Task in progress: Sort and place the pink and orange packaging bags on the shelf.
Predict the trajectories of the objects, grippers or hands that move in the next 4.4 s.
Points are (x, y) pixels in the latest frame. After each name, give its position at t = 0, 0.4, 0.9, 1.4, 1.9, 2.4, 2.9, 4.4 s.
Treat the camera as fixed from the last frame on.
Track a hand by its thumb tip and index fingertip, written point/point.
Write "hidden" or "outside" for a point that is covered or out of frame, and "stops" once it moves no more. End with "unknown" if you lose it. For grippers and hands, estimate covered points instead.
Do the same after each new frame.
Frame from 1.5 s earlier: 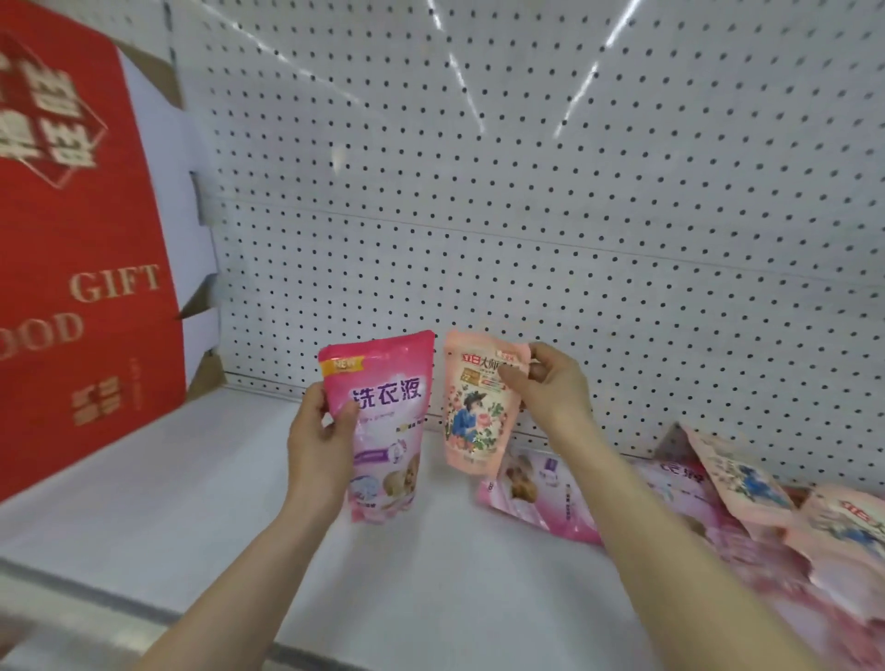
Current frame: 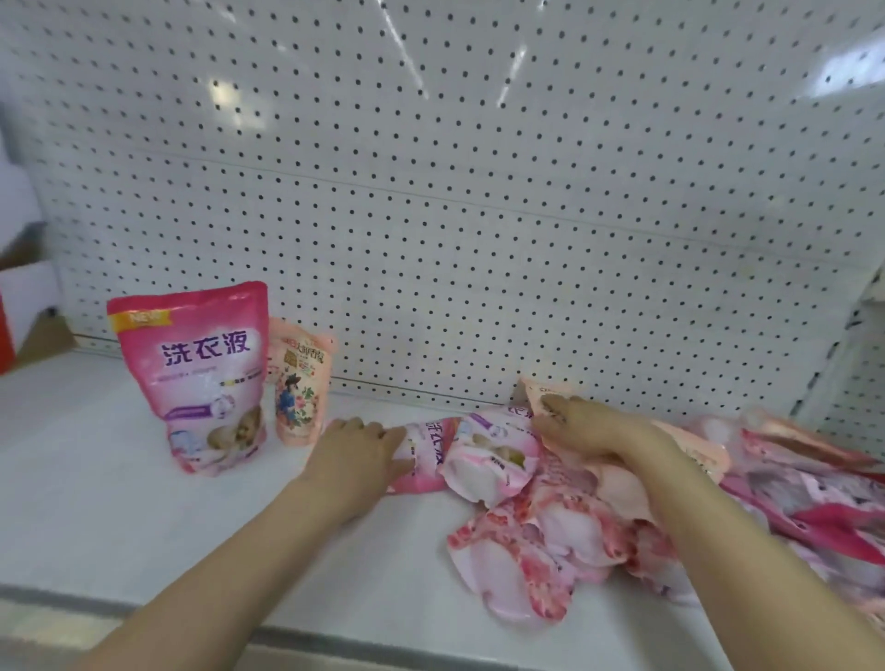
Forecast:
bright pink detergent pouch: (415, 457) (372, 531) (345, 533) (217, 489) (267, 413) (271, 404) stops
small orange pouch: (574, 429) (520, 451) (495, 408) (353, 393) (368, 394) (368, 394) (368, 394) hidden
bright pink detergent pouch: (491, 454) (491, 454) (491, 454) (491, 454) (491, 454) (491, 454) (519, 453) (374, 463)
small orange pouch: (684, 457) (684, 457) (684, 457) (684, 457) (684, 457) (684, 457) (606, 480) (563, 464)
left hand: (415, 459)/(400, 429) (368, 481)/(341, 490) (363, 461)/(358, 437) (204, 421)/(192, 393) (257, 379)/(228, 351) (368, 418)/(372, 353) (536, 450)/(525, 433) (322, 366)/(344, 340)
right hand: (534, 419)/(542, 400) (494, 423)/(489, 401) (474, 360)/(484, 353) (374, 373)/(388, 351) (404, 381)/(397, 377) (540, 415)/(536, 401) (627, 460)/(627, 448) (547, 433)/(566, 444)

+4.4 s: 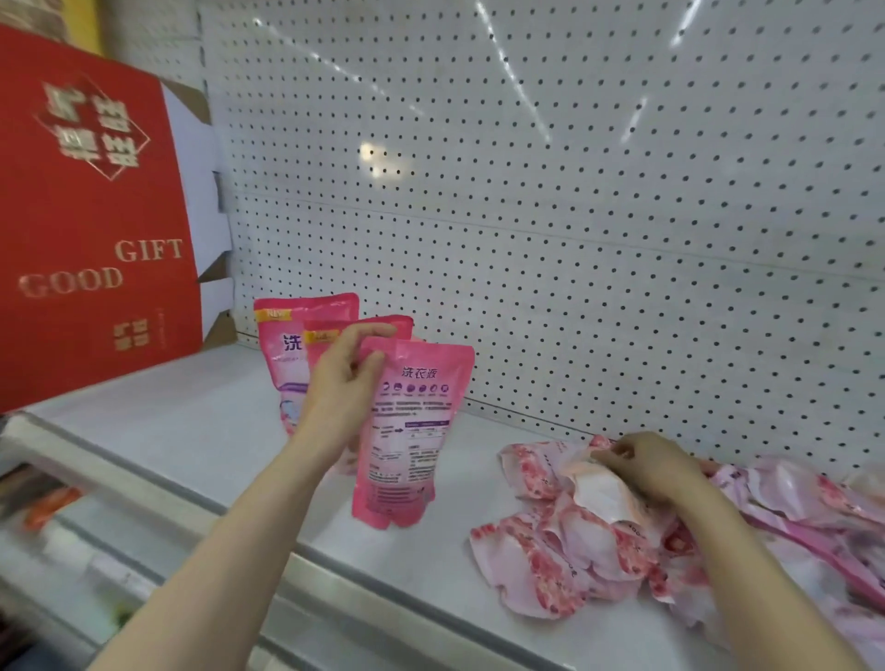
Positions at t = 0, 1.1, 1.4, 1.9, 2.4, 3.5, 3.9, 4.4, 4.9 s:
small orange pouch: (608, 484) (513, 390) (475, 436) (481, 427) (475, 434) (478, 414) (529, 428) stops
pale pink floral pouch: (602, 540) (602, 540) (602, 540) (585, 523) (572, 525) (513, 373) (520, 343) stops
pale pink floral pouch: (528, 564) (495, 574) (466, 571) (507, 589) (492, 555) (492, 555) (523, 563) (493, 555) (544, 479)
pale pink floral pouch: (536, 468) (536, 468) (536, 468) (536, 468) (536, 468) (536, 468) (577, 470) (585, 453) (605, 472)
left hand: (378, 351)/(395, 333) (490, 583)/(484, 532) (457, 570)/(463, 519) (555, 546)/(521, 520) (480, 380)/(491, 366) (453, 381)/(467, 370) (543, 513)/(545, 488) (612, 582)/(579, 553) (546, 398)/(550, 414)
right hand: (593, 451)/(617, 467) (516, 338)/(516, 342) (478, 362)/(470, 370) (605, 473)/(615, 475) (597, 477)/(605, 472) (553, 329)/(543, 314) (601, 500)/(616, 468) (642, 423)/(635, 426) (633, 435)/(650, 439)

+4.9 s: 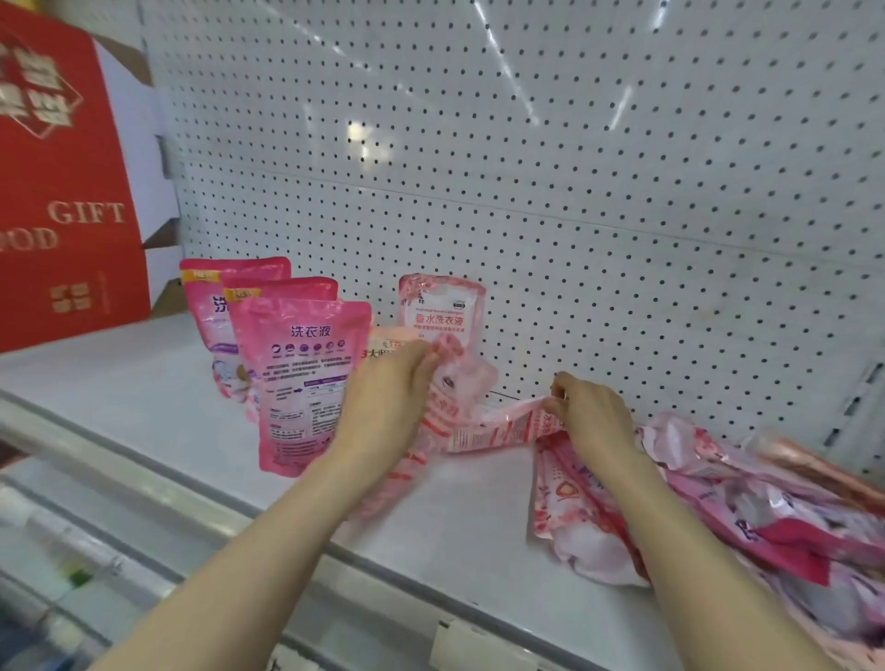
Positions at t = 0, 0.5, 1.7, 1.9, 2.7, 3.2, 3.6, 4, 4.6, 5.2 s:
pale pink floral pouch: (422, 422) (349, 385) (364, 346) stops
pale pink floral pouch: (501, 425) (478, 358) (454, 370) (454, 370) (454, 370) (454, 370) (454, 370) hidden hidden hidden
pale pink floral pouch: (684, 445) (684, 445) (674, 450) (764, 479) (798, 527) (782, 534) (798, 537) (781, 461) (493, 396) (506, 382)
bright pink detergent pouch: hidden hidden (646, 471) (646, 471) (675, 490) (583, 464) (568, 458) (521, 436) (414, 448) (419, 440)
left hand: (435, 350)/(444, 367) (332, 328)/(330, 284) (546, 415)/(563, 391) (621, 433)/(630, 404) (650, 447)/(637, 439) (588, 434)/(558, 428) (599, 438)/(579, 433) (530, 389)/(512, 362) (401, 378)/(388, 371) (409, 377)/(420, 353)
right hand: (543, 397)/(559, 400) (497, 313)/(493, 306) (717, 490)/(703, 436) (839, 500)/(796, 472) (791, 506)/(795, 500) (731, 458)/(758, 449) (740, 452)/(757, 439) (732, 352)/(750, 345) (497, 324)/(501, 327) (556, 346)/(551, 315)

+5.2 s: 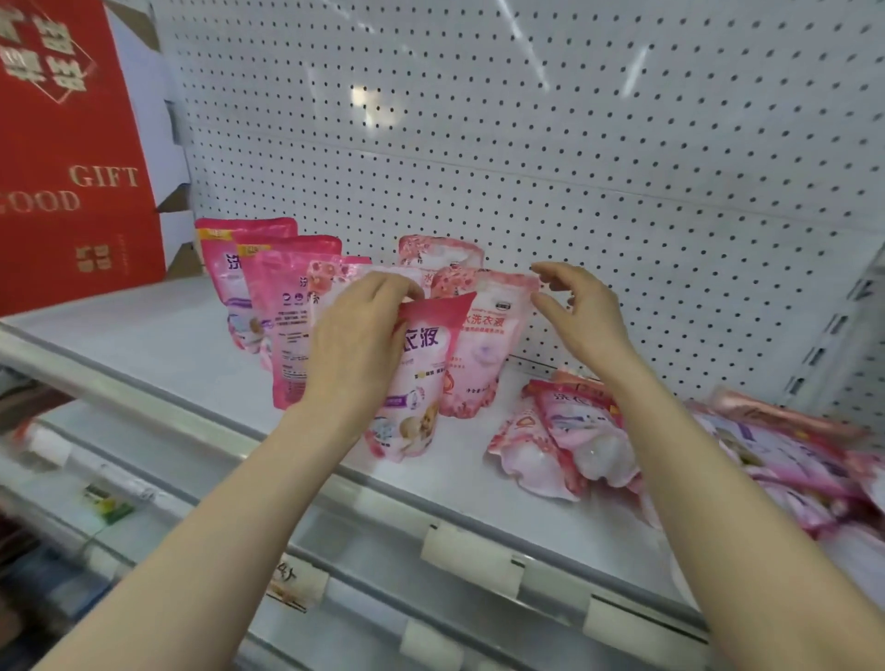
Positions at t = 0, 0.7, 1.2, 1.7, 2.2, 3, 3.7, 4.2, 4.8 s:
bright pink detergent pouch: (412, 374) (377, 368) stops
pale pink floral pouch: (534, 454) (537, 463) (513, 471) (533, 448) (530, 433) (550, 367) (577, 348) stops
bright pink detergent pouch: (584, 429) (584, 429) (572, 462) (598, 441) (569, 346) (594, 316) stops
small orange pouch: (616, 386) (616, 386) (616, 386) (616, 386) (616, 386) (616, 386) (628, 393) (646, 353) (621, 414)
left hand: (402, 315)/(411, 293) (547, 419)/(510, 412) (506, 448)/(509, 437) (513, 406)/(514, 377) (506, 402)/(489, 357) (500, 355)/(496, 283) (647, 470)/(652, 444) (636, 458)/(644, 430) (615, 409)/(606, 391)
right hand: (537, 294)/(534, 267) (627, 471)/(619, 470) (559, 404)/(561, 400) (592, 367)/(604, 374) (563, 301)/(570, 296) (536, 300)/(533, 305) (657, 406)/(656, 397) (680, 319)/(665, 316) (707, 388)/(709, 374)

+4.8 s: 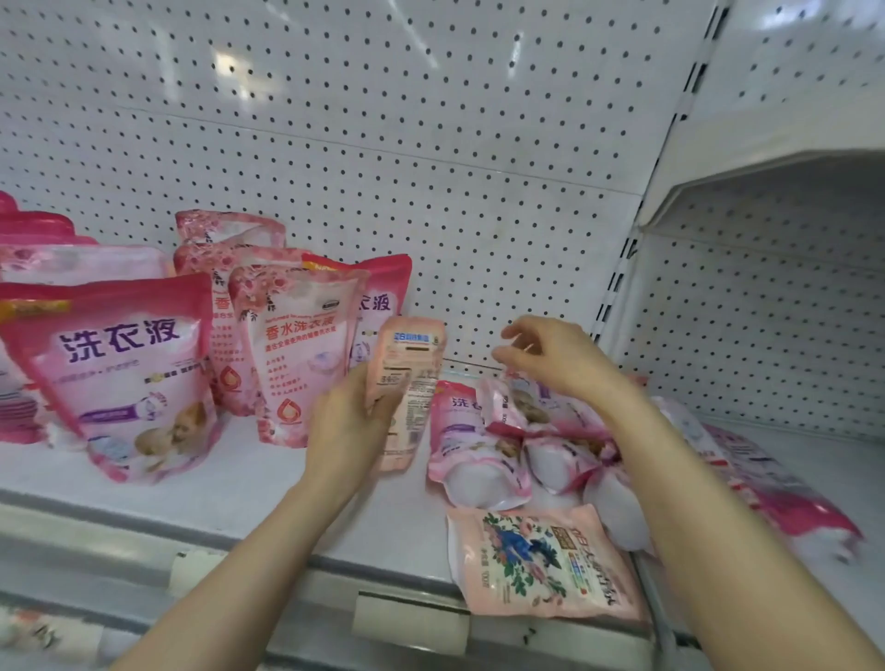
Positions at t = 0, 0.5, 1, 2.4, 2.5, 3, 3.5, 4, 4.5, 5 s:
small orange pouch: (404, 392) (366, 400) (352, 400) (308, 403) stops
bright pink detergent pouch: (532, 408) (505, 425) (499, 413) (390, 360) stops
pale pink floral pouch: (698, 443) (698, 443) (698, 443) (698, 443) (698, 443) (840, 578) (879, 560) outside outside outside
small orange pouch: (543, 560) (543, 560) (543, 560) (543, 560) (543, 560) (578, 571) (570, 574) (802, 535) (862, 545) outside
left hand: (399, 387)/(395, 369) (358, 395)/(335, 332) (337, 396)/(318, 339) (428, 443)/(444, 412) (474, 453)/(483, 430) (612, 558)/(576, 534) (600, 550)/(590, 536) (748, 456)/(748, 444) (789, 463)/(790, 458) (813, 476)/(799, 444)
right hand: (487, 355)/(498, 340) (480, 416)/(467, 424) (558, 411)/(546, 395) (586, 385)/(578, 353) (651, 406)/(652, 376) (672, 469)/(675, 441) (754, 441)/(758, 424) outside outside outside

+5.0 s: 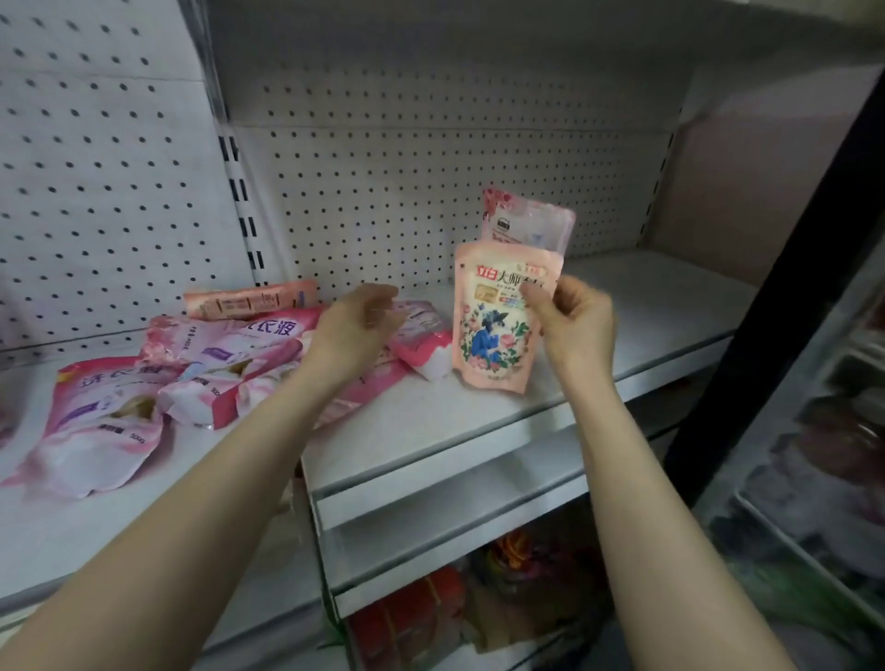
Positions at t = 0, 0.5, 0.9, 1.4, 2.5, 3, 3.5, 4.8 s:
small orange pouch: (501, 315) (510, 323) (509, 303) (521, 315) (355, 325) stops
small orange pouch: hidden (327, 348) (303, 349) (304, 352) (304, 352) (304, 352) (319, 346) (437, 308)
bright pink detergent pouch: (422, 336) (422, 336) (422, 336) (413, 346) (273, 328) (403, 288) (422, 285) (398, 286)
left hand: (401, 314)/(396, 291) (391, 369)/(373, 369) (344, 374)/(337, 363) (419, 372)/(439, 355) (195, 288)/(221, 285) (281, 347)/(291, 313) (319, 374)/(317, 344) (327, 425)/(318, 396)
right hand: (525, 286)/(522, 285) (531, 311)/(538, 308) (550, 295)/(559, 301) (550, 310)/(556, 312) (349, 331)/(340, 339) (405, 199)/(427, 221) (410, 245)/(418, 237) (438, 266)/(422, 254)

